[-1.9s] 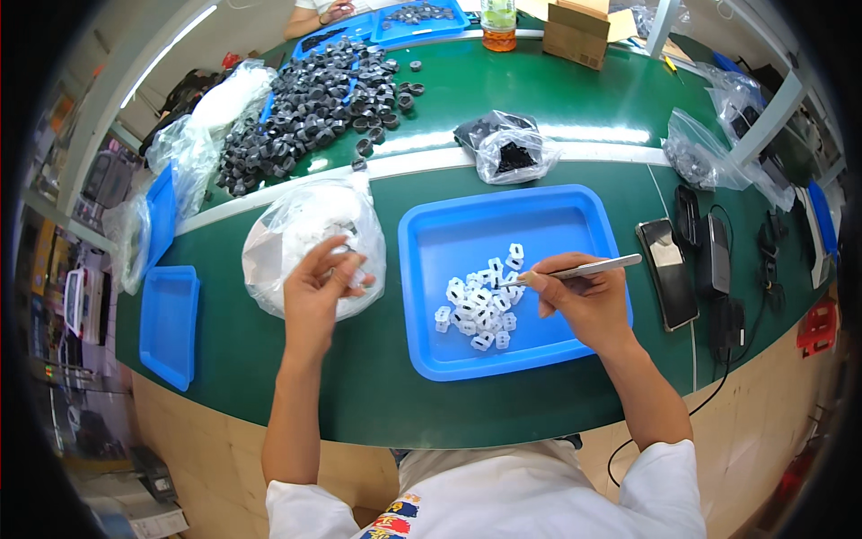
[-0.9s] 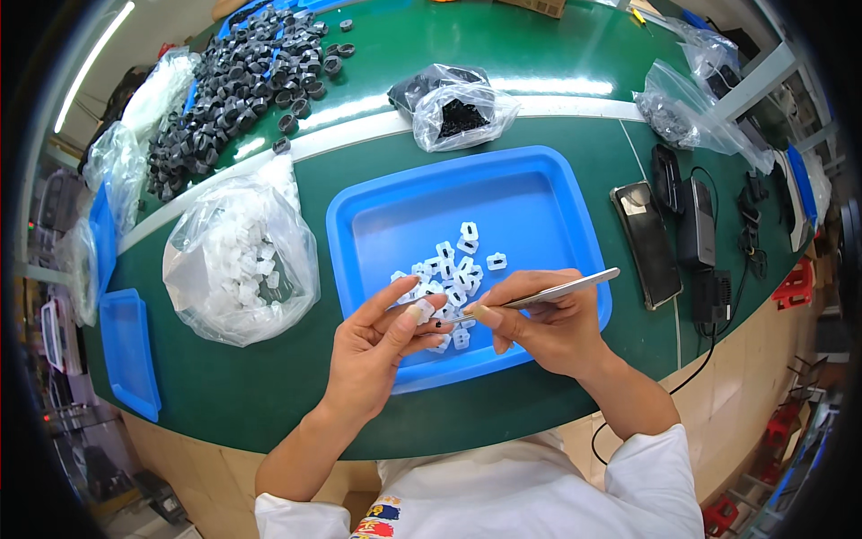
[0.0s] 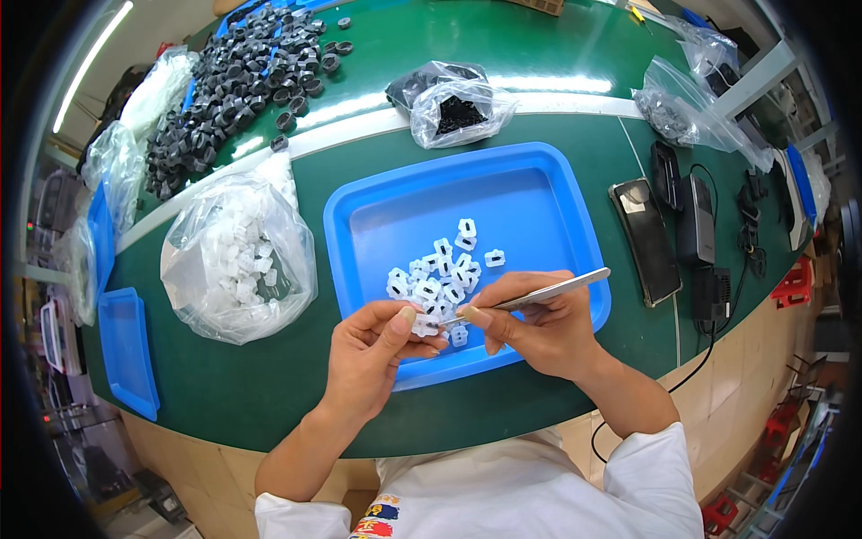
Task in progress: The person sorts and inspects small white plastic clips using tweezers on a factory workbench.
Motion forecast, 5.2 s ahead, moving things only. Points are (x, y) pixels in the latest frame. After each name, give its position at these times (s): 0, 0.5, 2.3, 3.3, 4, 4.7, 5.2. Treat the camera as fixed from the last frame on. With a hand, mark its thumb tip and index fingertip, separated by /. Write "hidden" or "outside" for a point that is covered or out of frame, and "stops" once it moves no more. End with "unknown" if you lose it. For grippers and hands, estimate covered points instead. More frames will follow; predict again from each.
metal tweezers: (531, 298) (525, 298) (531, 331) (524, 279) (518, 285) (531, 294) (529, 301)
left hand: (401, 316)/(416, 305) (406, 314)/(422, 299) (418, 329)/(423, 307) (414, 333)/(425, 305) (421, 334)/(427, 305) stops
right hand: (477, 317)/(470, 307) (475, 314)/(468, 304) (481, 343)/(476, 328) (480, 301)/(474, 295) (478, 303)/(470, 296) (485, 313)/(477, 302) (479, 318)/(474, 309)

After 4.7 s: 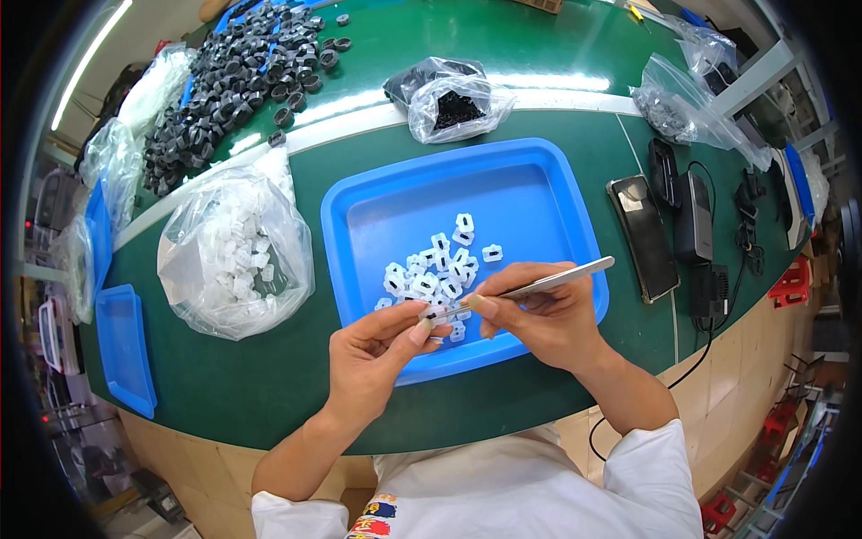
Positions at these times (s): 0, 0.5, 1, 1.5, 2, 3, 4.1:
metal tweezers: (529, 288) (527, 295) (525, 287) (523, 279) (523, 279) (529, 281) (556, 226)
small white plastic clip: (434, 314) (435, 314) (438, 319) (440, 323) (439, 322) (428, 327) (423, 334)
right hand: (482, 308)/(475, 296) (476, 312)/(472, 303) (475, 310)/(471, 298) (477, 305)/(474, 297) (477, 302)/(471, 299) (486, 302)/(480, 291) (517, 230)/(513, 224)

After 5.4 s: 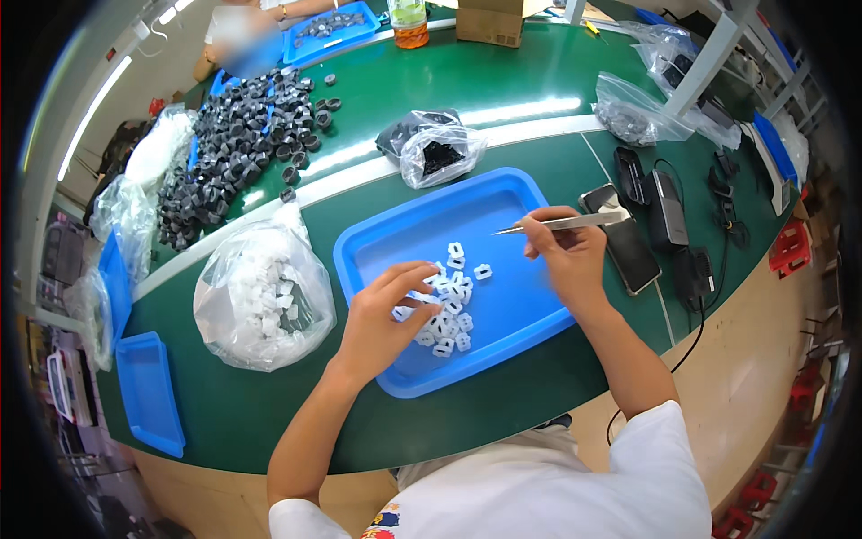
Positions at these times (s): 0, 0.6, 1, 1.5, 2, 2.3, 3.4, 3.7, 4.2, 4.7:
metal tweezers: (562, 224) (551, 242) (532, 243) (456, 143) (462, 161) (463, 165) (520, 241) (502, 296) (490, 308) (484, 309)
small white plastic clip: hidden hidden hidden (399, 321) (406, 322) (406, 322) (405, 316) (433, 330) (449, 340) (453, 349)
left hand: (432, 304)/(433, 276) (266, 304)/(259, 282) (280, 300)/(279, 285) (405, 332)/(403, 313) (406, 335)/(404, 319) (406, 334)/(405, 321) (402, 332)/(399, 305) (423, 342)/(425, 311) (440, 351)/(439, 319) (445, 357)/(447, 328)
right hand: (520, 222)/(521, 220) (508, 246)/(511, 237) (492, 249)/(494, 243) (441, 155)/(442, 150) (445, 176)/(444, 170) (446, 178)/(444, 169) (475, 272)/(467, 258) (463, 323)/(454, 313) (463, 333)/(458, 321) (466, 337)/(458, 329)

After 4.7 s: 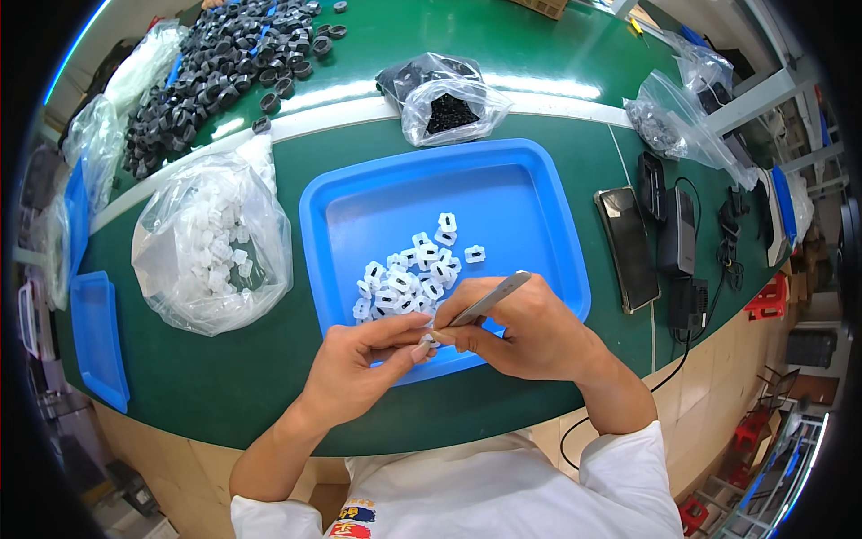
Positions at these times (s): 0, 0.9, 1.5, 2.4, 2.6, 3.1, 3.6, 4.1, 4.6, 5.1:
metal tweezers: (480, 307) (531, 288) (503, 186) (472, 98) (478, 86) (479, 85) (497, 89) (549, 235) (550, 260) (535, 286)
small white plastic clip: (430, 341) (414, 333) (413, 318) (404, 299) hidden hidden hidden hidden hidden hidden
small white plastic clip: hidden hidden hidden hidden hidden hidden hidden hidden (250, 261) (421, 311)
left hand: (419, 349)/(426, 314) (405, 342)/(406, 311) (392, 320)/(404, 296) (398, 317)/(401, 307) (392, 312)/(399, 302) (401, 314)/(396, 291) (393, 311)/(389, 289) (235, 270)/(236, 243) (248, 276)/(249, 251) (410, 319)/(407, 279)
right hand: (451, 336)/(444, 326) (470, 318)/(468, 304) unknown

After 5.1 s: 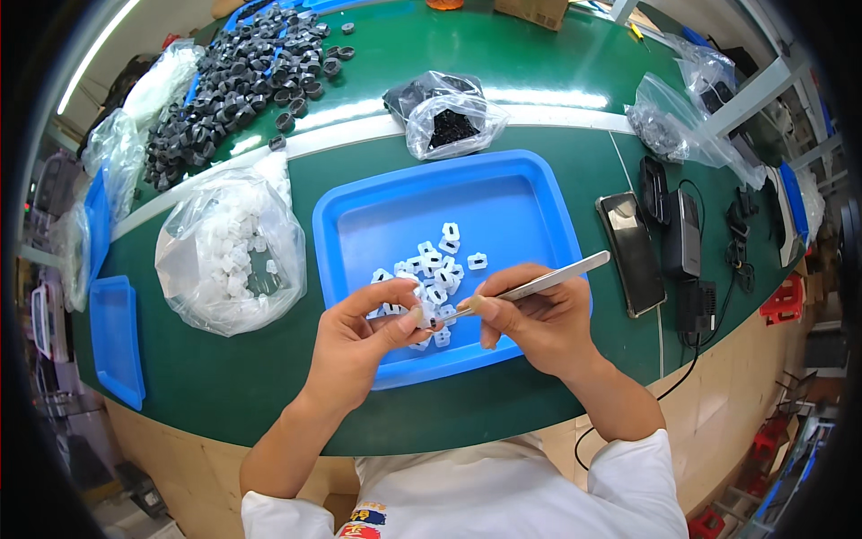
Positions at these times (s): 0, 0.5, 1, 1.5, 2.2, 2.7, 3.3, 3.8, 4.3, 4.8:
metal tweezers: (529, 287) (527, 286) (520, 289) (522, 297) (517, 297) (520, 297) (518, 296) (515, 295) (529, 272) (548, 225)
small white plastic clip: (424, 314) (430, 313) (428, 314) (432, 321) (431, 332) (429, 328) (430, 326) (428, 329) (418, 319) (417, 318)
left hand: (413, 321)/(412, 284) (416, 326)/(416, 294) (416, 326)/(421, 296) (416, 331)/(425, 304) (421, 341)/(427, 318) (417, 331)/(424, 311) (416, 331)/(424, 310) (419, 334)/(424, 310) (411, 329)/(415, 303) (409, 325)/(413, 301)
right hand: (485, 306)/(479, 290) (478, 307)/(473, 292) (471, 306)/(469, 293) (466, 314)/(465, 300) (464, 323)/(460, 307) (466, 319)/(464, 305) (464, 321)/(462, 308) (466, 319)/(463, 308) (486, 292)/(481, 281) unknown

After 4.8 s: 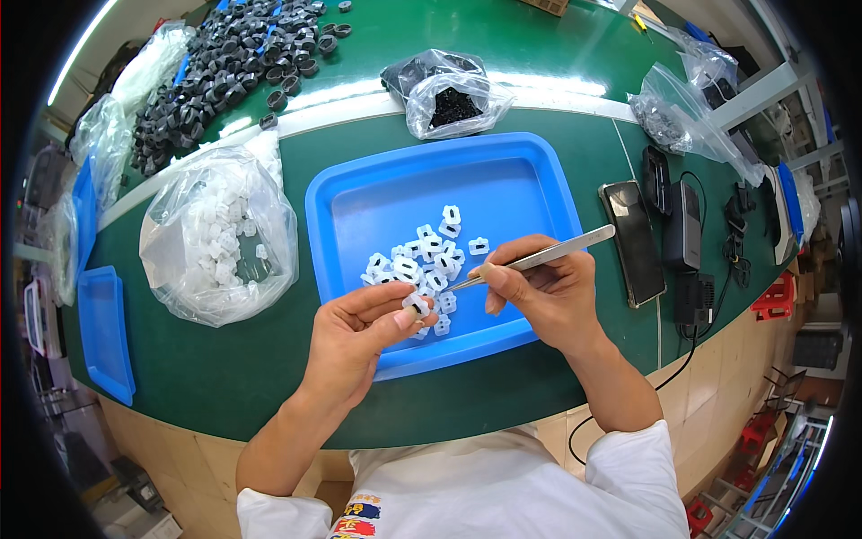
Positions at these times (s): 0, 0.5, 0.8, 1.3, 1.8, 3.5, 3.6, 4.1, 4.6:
metal tweezers: (558, 212) (577, 164) (494, 85) (474, 91) (485, 88) (535, 277) (534, 276) (524, 282) (514, 304)
small white plastic clip: (416, 306) (414, 315) (409, 289) hidden hidden hidden hidden hidden hidden
small white plastic clip: hidden hidden hidden hidden hidden (412, 308) (412, 308) (413, 312) (426, 325)

